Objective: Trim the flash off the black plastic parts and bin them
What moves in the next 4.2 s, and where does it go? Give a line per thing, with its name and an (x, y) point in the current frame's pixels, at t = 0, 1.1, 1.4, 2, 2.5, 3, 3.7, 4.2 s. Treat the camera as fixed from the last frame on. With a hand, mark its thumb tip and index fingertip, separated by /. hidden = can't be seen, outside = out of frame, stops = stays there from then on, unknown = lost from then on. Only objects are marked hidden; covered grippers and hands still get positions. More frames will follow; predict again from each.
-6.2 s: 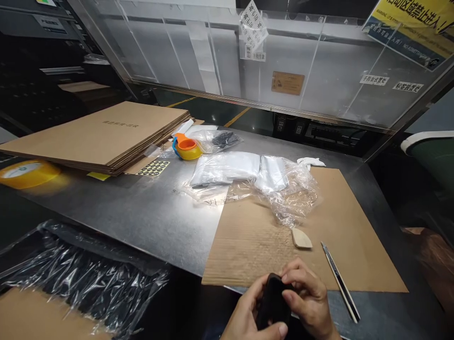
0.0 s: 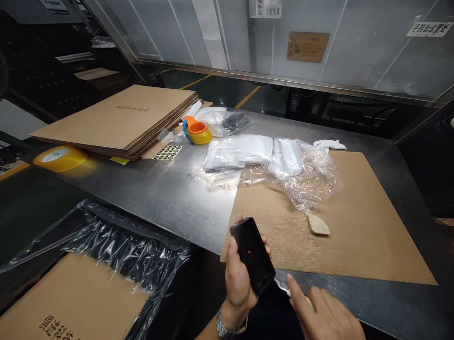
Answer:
black plastic housing: (253, 255) (259, 257) (261, 253) (281, 267) (287, 296) (288, 298) (276, 270) (279, 288)
utility knife: (292, 297) (289, 305) (296, 305) (289, 295) (312, 257) (313, 259) (299, 283) (325, 255)
left hand: (235, 234)/(241, 217) (242, 240)/(250, 218) (247, 228)/(254, 215) (274, 238)/(292, 258) (281, 253)/(303, 279) (284, 255)/(306, 292) (267, 242)/(273, 232) (274, 248)/(286, 248)
right hand: (297, 296)/(291, 277) (284, 300)/(286, 328) (288, 316)/(286, 325) (272, 298)/(290, 305) (293, 260)/(291, 239) (294, 256)/(303, 270) (283, 280)/(298, 298) (306, 249)/(301, 246)

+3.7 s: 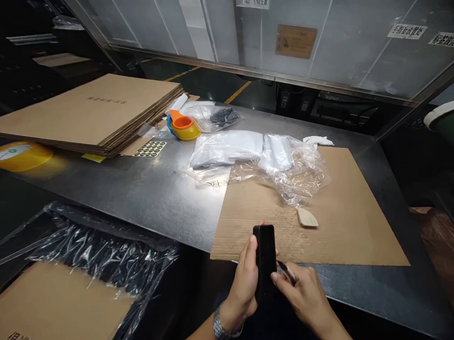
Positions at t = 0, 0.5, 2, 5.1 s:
black plastic housing: (265, 263) (269, 280) (278, 286) (275, 269)
utility knife: (288, 273) (312, 245) (311, 246) hidden
left hand: (256, 236)/(263, 227) (263, 242)/(276, 242) (271, 248)/(301, 290) (272, 255)/(266, 243)
right hand: (273, 272)/(287, 288) (294, 241)/(290, 238) (298, 228)/(292, 243) unknown

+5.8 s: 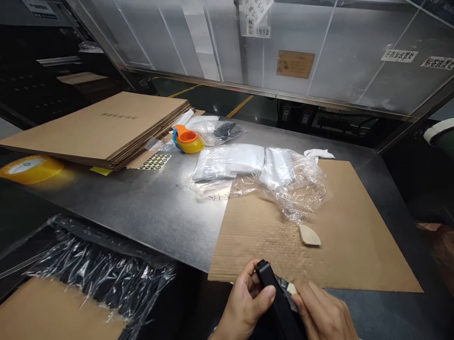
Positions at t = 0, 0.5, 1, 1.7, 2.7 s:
black plastic housing: (277, 300) (278, 301) (277, 300) (279, 304) (285, 306)
utility knife: (294, 292) (293, 291) (297, 277) (302, 264) (304, 281)
left hand: (277, 287)/(271, 270) (277, 287)/(270, 269) (274, 282)/(272, 268) (279, 296)/(282, 276) (283, 296)/(291, 275)
right hand: (295, 298)/(291, 299) (296, 299)/(292, 299) (299, 280)/(292, 291) (289, 260)/(292, 272) (290, 279)/(290, 298)

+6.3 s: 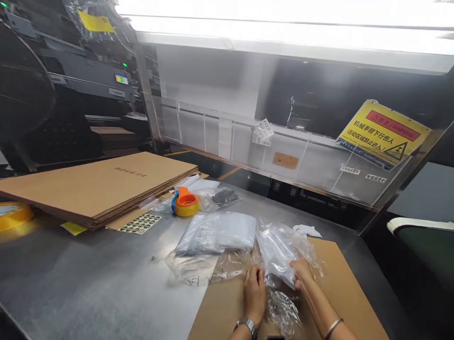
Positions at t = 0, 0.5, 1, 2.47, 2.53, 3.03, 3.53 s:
black plastic housing: (276, 338) (276, 338) (276, 338) (276, 338) (276, 338) outside outside
narrow pack of clear bags: (279, 255) (280, 264) stops
left hand: (261, 270)/(265, 275) (260, 281)/(259, 267) (268, 317)/(274, 304) outside outside outside outside
right hand: (284, 254)/(284, 255) (296, 273)/(295, 256) (296, 293)/(289, 291) outside outside outside outside

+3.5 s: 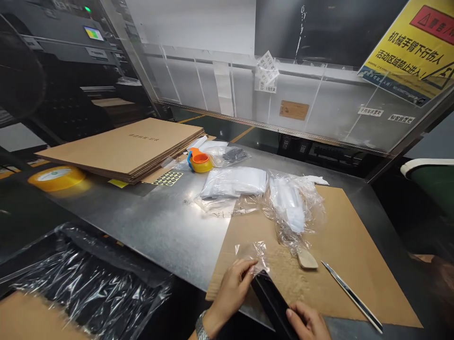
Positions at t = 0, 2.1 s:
black plastic housing: (274, 304) outside
small clear plastic bag: (253, 259) outside
left hand: (254, 268)/(261, 263) outside
right hand: (285, 309)/(288, 328) (153, 320)/(155, 312)

